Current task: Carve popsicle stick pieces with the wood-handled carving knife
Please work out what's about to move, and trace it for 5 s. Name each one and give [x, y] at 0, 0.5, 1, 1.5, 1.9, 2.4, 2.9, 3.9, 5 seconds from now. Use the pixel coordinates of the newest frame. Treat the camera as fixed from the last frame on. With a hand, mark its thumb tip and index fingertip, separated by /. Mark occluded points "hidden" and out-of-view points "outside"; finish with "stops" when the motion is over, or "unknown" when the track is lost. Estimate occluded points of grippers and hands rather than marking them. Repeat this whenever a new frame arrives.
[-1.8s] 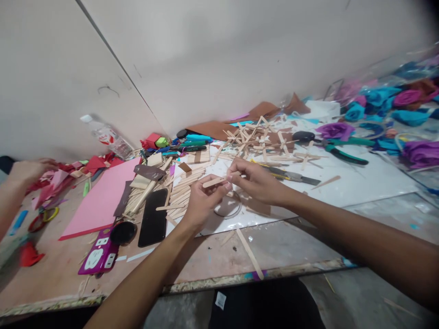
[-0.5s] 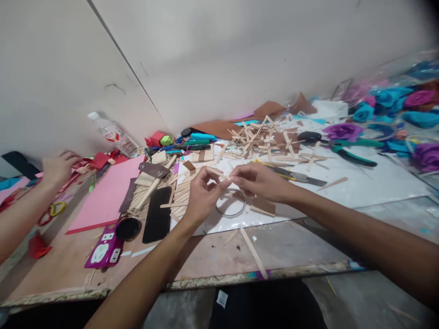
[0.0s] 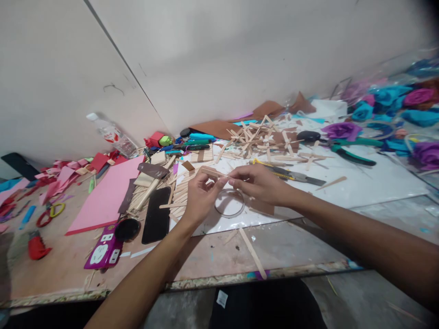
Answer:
popsicle stick piece: [215, 174] [214, 174] [215, 172] [214, 173] [212, 176] [211, 178] [210, 177] [225, 182] [230, 169]
left hand: [228, 177]/[224, 180] [228, 178]/[222, 182] [228, 178]/[223, 180] [229, 177]/[225, 178] [230, 178]/[226, 184] [231, 185]/[226, 180] [230, 182]/[221, 190] [231, 183]/[232, 184] [227, 180]/[225, 178]
right hand: [228, 182]/[226, 186] [229, 178]/[230, 186] [227, 184]/[225, 193] [227, 178]/[231, 189] [226, 183]/[233, 194] [225, 183]/[236, 192] [224, 185]/[229, 196] [229, 174]/[235, 176] [241, 189]/[243, 191]

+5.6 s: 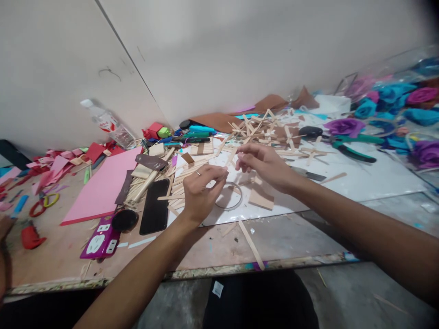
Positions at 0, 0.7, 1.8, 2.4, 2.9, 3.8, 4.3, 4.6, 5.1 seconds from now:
popsicle stick piece: [230, 160] [233, 173] hidden hidden hidden [236, 166] stops
thin tape roll: [228, 196] [228, 196] [229, 197] [223, 194] [226, 184] [242, 163] stops
left hand: [227, 175]/[230, 174] [238, 181]/[235, 179] [233, 185]/[229, 173] [230, 171]/[230, 174] [218, 166]/[212, 160] [237, 175]/[232, 181] stops
right hand: [236, 154]/[235, 158] [230, 170]/[232, 166] [239, 185]/[242, 186] [232, 182]/[235, 184] [236, 169]/[236, 174] [255, 145]/[250, 142] [241, 155]/[237, 153] [237, 156]/[238, 150] [237, 156]/[239, 148]

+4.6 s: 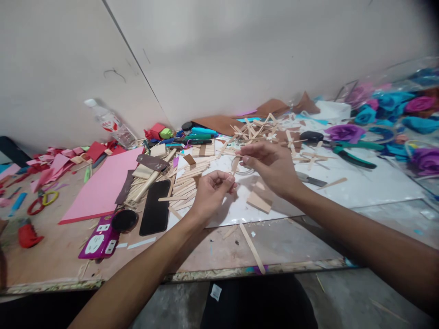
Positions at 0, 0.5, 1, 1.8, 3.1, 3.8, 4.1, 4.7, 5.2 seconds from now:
popsicle stick piece: [235, 167] [236, 168] [234, 172] [236, 171] [227, 173] [225, 172] [224, 170] [237, 161] [239, 160]
right hand: [241, 159]/[241, 153] [241, 159]/[242, 151] [239, 164]/[242, 158] [239, 164]/[238, 158] [231, 180]/[238, 188] [236, 177]/[236, 184] [236, 176]/[235, 182] [238, 166]/[238, 173] [238, 167]/[239, 174]

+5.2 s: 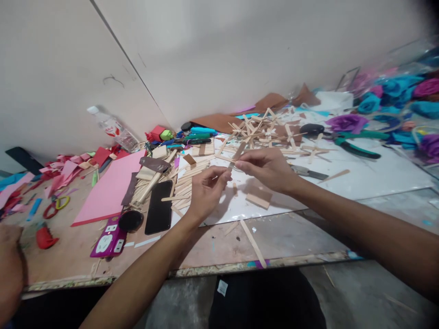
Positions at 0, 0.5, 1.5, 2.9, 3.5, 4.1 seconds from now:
popsicle stick piece: [236, 157] [238, 156] [222, 169] [222, 169] [221, 171] [222, 165]
left hand: [232, 172]/[232, 176] [233, 173]/[232, 178] [231, 176]/[233, 175] [234, 178]/[239, 177] [234, 176]/[239, 176] [225, 169]/[227, 159]
right hand: [235, 164]/[236, 172] [236, 165]/[238, 173] [233, 174]/[236, 178] [232, 174]/[235, 179] [231, 175]/[231, 177] [234, 172]/[230, 170]

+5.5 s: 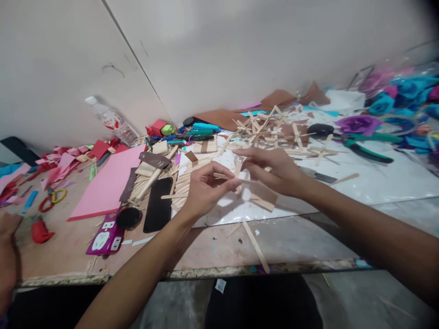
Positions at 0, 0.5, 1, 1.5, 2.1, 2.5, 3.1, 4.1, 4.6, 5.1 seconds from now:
popsicle stick piece: [238, 171] [248, 172] [234, 174] [229, 171] [231, 172] [232, 170] [233, 174] [230, 171] stops
left hand: [243, 182]/[232, 179] [239, 175]/[239, 170] [235, 171]/[232, 174] [228, 170]/[225, 175] [234, 171]/[233, 174] [233, 176]/[233, 168] [235, 177]/[235, 180] [221, 169]/[216, 157] [202, 161]/[207, 159] [179, 194]/[178, 196]
right hand: [247, 167]/[230, 159] [257, 157]/[240, 150] [245, 167]/[230, 160] [243, 169]/[231, 164] [236, 175]/[232, 161] [240, 173]/[235, 163] [239, 176]/[235, 167] [245, 163]/[245, 168] stops

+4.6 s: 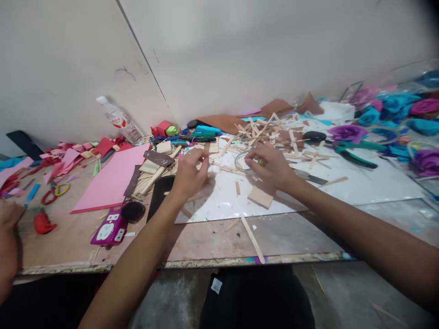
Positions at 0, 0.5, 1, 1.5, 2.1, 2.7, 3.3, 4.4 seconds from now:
flat wooden block: [262, 195] [262, 195] [262, 195] [262, 195] [248, 196] [253, 194] stops
wood-handled carving knife: hidden hidden hidden hidden hidden hidden [274, 165] [287, 133]
left hand: [206, 159]/[210, 157] [182, 190]/[181, 191] [186, 195]/[187, 197] [221, 181]/[219, 182] [243, 188]/[247, 183] [259, 217]/[255, 203] [260, 222]/[258, 203] [252, 220]/[253, 189]
right hand: [247, 160]/[248, 165] [246, 160]/[248, 165] [260, 146]/[259, 151] [261, 180]/[266, 176] [261, 165]/[261, 166] [259, 167]/[257, 167] [265, 158]/[254, 150] [278, 138]/[276, 111]

